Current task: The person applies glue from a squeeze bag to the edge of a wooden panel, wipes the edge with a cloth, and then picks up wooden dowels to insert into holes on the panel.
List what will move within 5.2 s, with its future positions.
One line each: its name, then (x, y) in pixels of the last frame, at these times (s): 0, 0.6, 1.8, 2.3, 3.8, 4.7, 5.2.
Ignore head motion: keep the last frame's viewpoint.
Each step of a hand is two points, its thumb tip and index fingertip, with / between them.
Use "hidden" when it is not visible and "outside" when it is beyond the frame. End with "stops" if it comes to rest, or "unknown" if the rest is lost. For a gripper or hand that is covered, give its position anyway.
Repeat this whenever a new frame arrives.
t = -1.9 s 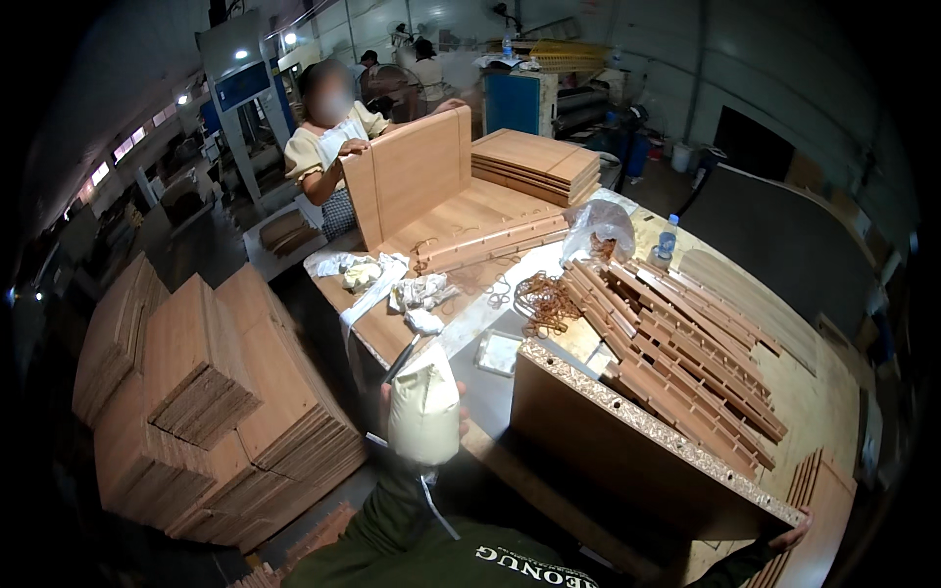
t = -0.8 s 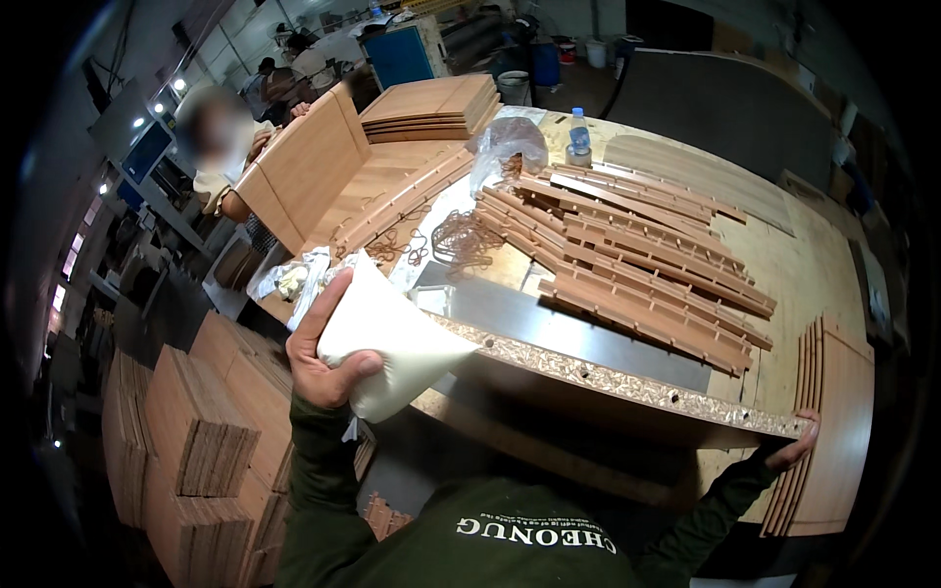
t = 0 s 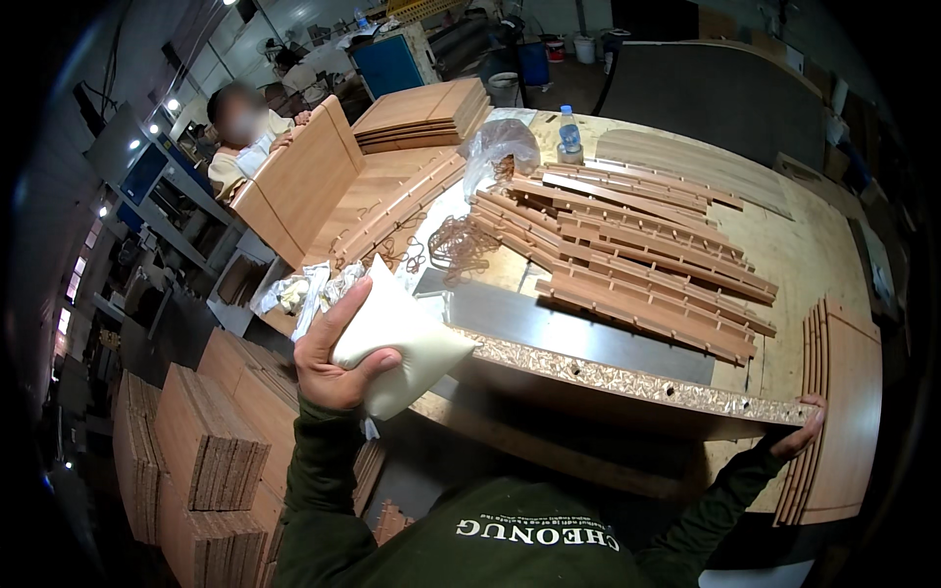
white glue squeeze bag: (397, 341) (326, 339) (350, 419) (417, 468) (788, 412) (625, 367) (473, 328)
wooden particleboard panel: (603, 400) (577, 391) (602, 368) (593, 392) (731, 441) (638, 416) (573, 396)
left hand: (399, 358)/(355, 283) (313, 348)/(278, 295) (326, 408)/(363, 394) (354, 477)/(425, 431) (794, 454)/(779, 326) (632, 402)/(595, 272) (485, 343)/(438, 247)
right hand: (820, 413)/(809, 400) (820, 411)/(810, 397) (828, 398)/(816, 387) (775, 396)/(780, 380) (745, 435)/(770, 401) (774, 422)/(783, 396) (777, 411)/(785, 394)

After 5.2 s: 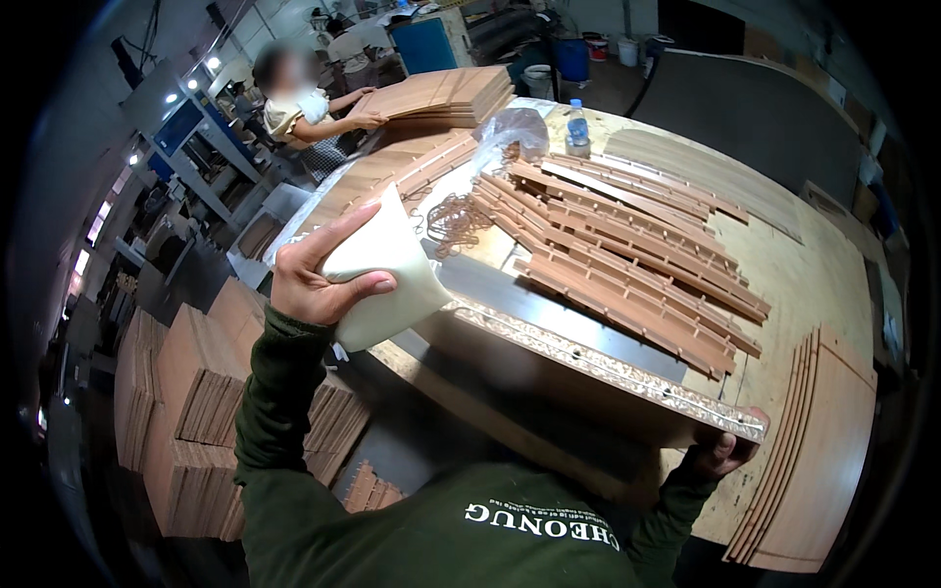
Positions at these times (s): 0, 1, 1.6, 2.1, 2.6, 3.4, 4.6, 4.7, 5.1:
white glue squeeze bag: (388, 273) (307, 243) (307, 242) (337, 244) (497, 290) (789, 382) (511, 304) (495, 301) (459, 288)
wooden particleboard panel: (515, 367) (520, 365) (516, 363) (528, 366) (548, 386) (674, 445) (557, 389) (551, 387) (562, 385)
left hand: (394, 286)/(370, 208) (315, 234)/(295, 194) (314, 233)/(294, 192) (347, 247)/(329, 182) (500, 331)/(501, 207) (763, 430)/(814, 323) (521, 334)/(518, 225) (502, 329)/(497, 221) (464, 304)/(449, 210)
right hand: (726, 428)/(741, 413) (738, 434)/(751, 403) (741, 432)/(748, 408) (734, 433)/(748, 406) (711, 431)/(729, 414) (690, 428)/(733, 398) (706, 429)/(723, 406) (708, 428)/(724, 406) (714, 431)/(730, 405)

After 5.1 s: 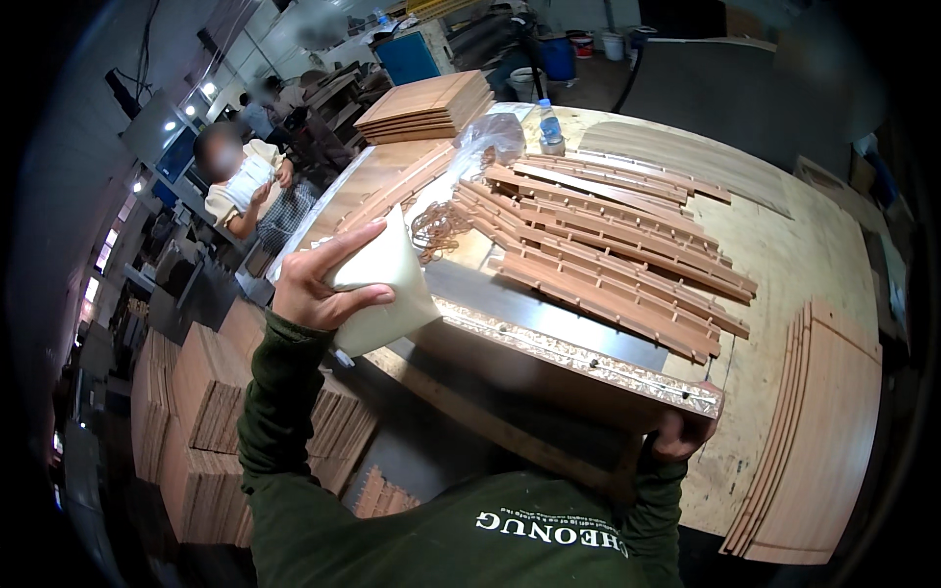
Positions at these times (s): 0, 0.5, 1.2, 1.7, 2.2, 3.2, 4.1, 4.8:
white glue squeeze bag: (385, 285) (292, 380) (357, 328) (395, 286) (397, 286) hidden hidden hidden
wooden particleboard panel: (507, 370) (489, 352) (595, 373) (598, 399) (593, 424) (516, 413) (523, 361) (519, 391)
wooden edge strip with dowels: (606, 313) (606, 313) (606, 313) (606, 313) (606, 313) (588, 337) (532, 156) (565, 274)
left hand: (389, 298)/(374, 222) (252, 391)/(277, 350) (353, 335)/(363, 321) (400, 290)/(393, 277) (398, 288)/(389, 278) (481, 290)/(483, 281) (327, 203)/(338, 181) (345, 268)/(350, 235)
right hand: (667, 414)/(691, 387) (705, 419)/(717, 394) (793, 405)/(788, 382) (802, 428)/(796, 403) (798, 446)/(792, 419) (749, 480)/(740, 445) (719, 415)/(733, 395) (746, 414)/(764, 362)

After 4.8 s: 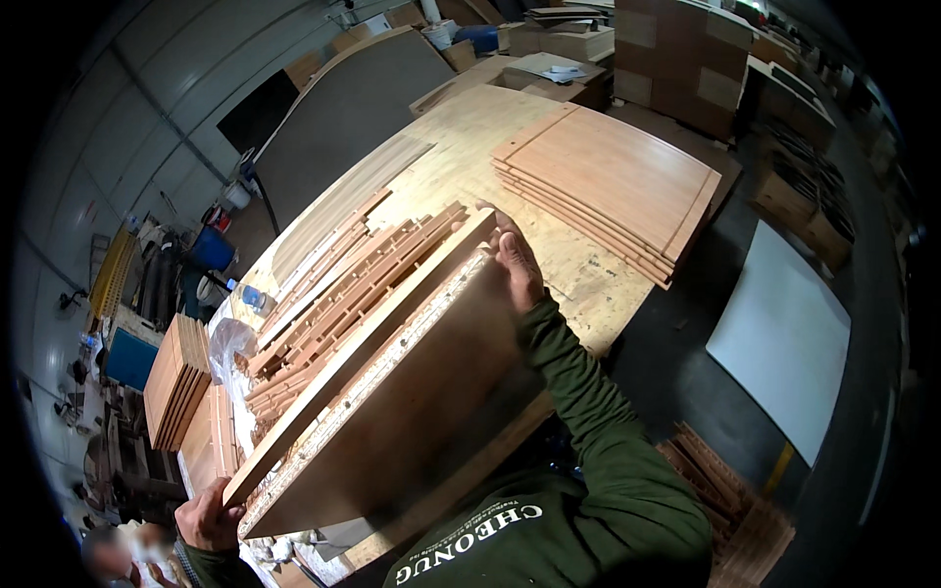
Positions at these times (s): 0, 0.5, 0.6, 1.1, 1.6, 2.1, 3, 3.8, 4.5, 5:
wooden particleboard panel: (412, 419) (403, 422) (402, 422) (387, 412) (365, 413) (382, 425) (383, 428) (352, 467) (410, 402) (402, 402)
wooden edge strip with dowels: (353, 350) (345, 366) (342, 366) (333, 365) (324, 378) (309, 392) (338, 384) (336, 430) (340, 370) (339, 361)
left hand: (245, 502)/(223, 482) (255, 506)/(230, 484) (253, 501)/(230, 481) (261, 496)/(241, 474) (284, 496)/(253, 471) (280, 495)/(252, 478) (224, 489)/(184, 430) (173, 529)/(142, 485) (296, 481)/(279, 468) (290, 485)/(271, 469)
right hand: (506, 232)/(481, 208) (491, 240)/(471, 233) (492, 239)/(473, 233) (486, 233)/(473, 235) (484, 226)/(473, 228) (370, 327)/(331, 252) (409, 369)/(406, 331) (430, 361)/(404, 328) (301, 189)/(298, 190) (315, 267)/(292, 191)

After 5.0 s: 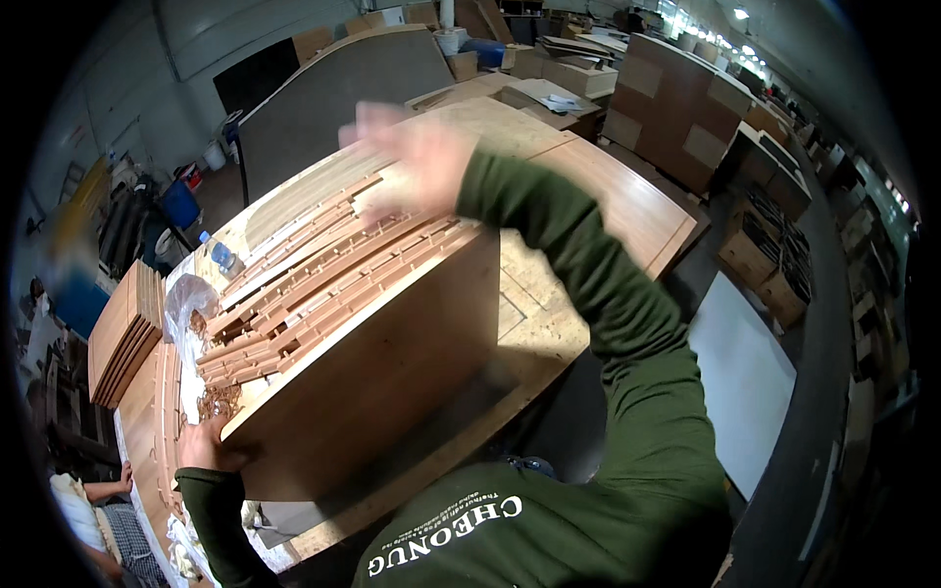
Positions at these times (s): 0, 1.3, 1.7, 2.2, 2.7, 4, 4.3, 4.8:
wooden particleboard panel: (385, 379) (410, 362) (406, 352) (449, 335) (359, 412) (387, 381) (289, 484) (284, 483)
wooden edge strip with dowels: (350, 319) (379, 318) (382, 296) (420, 301) (325, 379) (374, 310) (243, 431) (248, 429)
left hand: (253, 453)/(233, 433) (249, 464)/(224, 451) (293, 417)/(281, 370) (365, 393)/(347, 350) (219, 480)/(172, 480) (233, 483)/(206, 490) (244, 483)/(213, 481) (265, 550)/(257, 550)
right hand: (366, 211)/(357, 132) (499, 268)/(503, 222) (464, 279)/(479, 254) (499, 288)/(505, 253) (519, 269)/(530, 247) (607, 172)/(598, 175) (287, 405)/(272, 366) (270, 447)/(241, 429)

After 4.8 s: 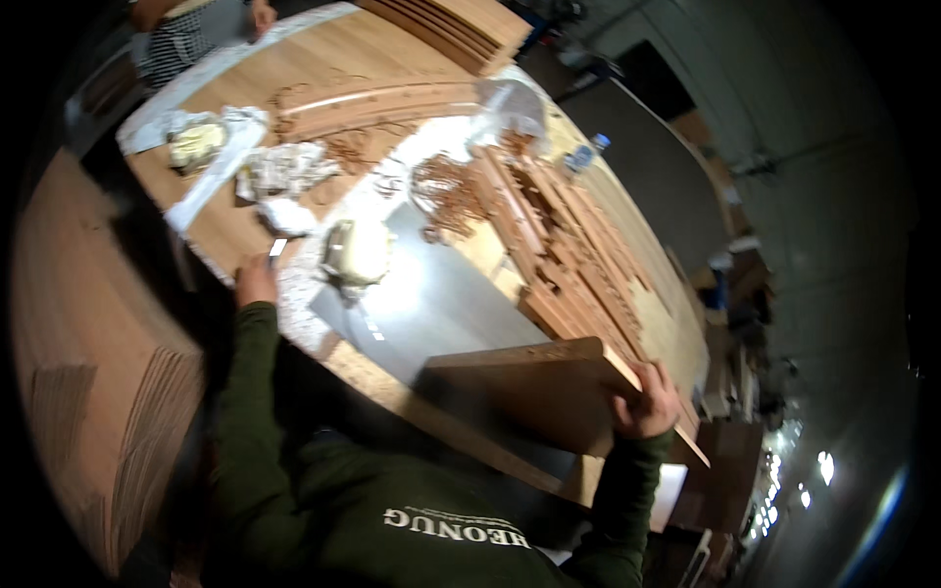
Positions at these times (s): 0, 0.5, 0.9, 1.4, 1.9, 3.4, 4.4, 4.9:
wooden particleboard panel: (551, 397) (565, 410) (563, 410) (561, 400) (565, 412) (559, 402) (554, 401) (565, 403)
wooden edge strip with dowels: (635, 379) (628, 394) (630, 392) (632, 393) (633, 399) (628, 400) (630, 401) (636, 393)
cloth-wrapped hammer: (281, 235) (517, 323) (536, 330) (489, 287) (551, 325) (478, 284) (477, 280) (528, 323)
left hand: (271, 271)/(264, 258) (503, 399)/(518, 389) (516, 403)/(519, 398) (471, 367)/(490, 373) (523, 400)/(532, 387) (475, 377)/(497, 370) (469, 359)/(489, 360) (499, 370)/(505, 377)
right hand: (614, 395)/(630, 368) (624, 410)/(631, 388) (612, 399)/(634, 390) (622, 407)/(634, 387) (614, 404)/(637, 391) (607, 406)/(622, 389) (616, 415)/(627, 392) (621, 404)/(634, 385)

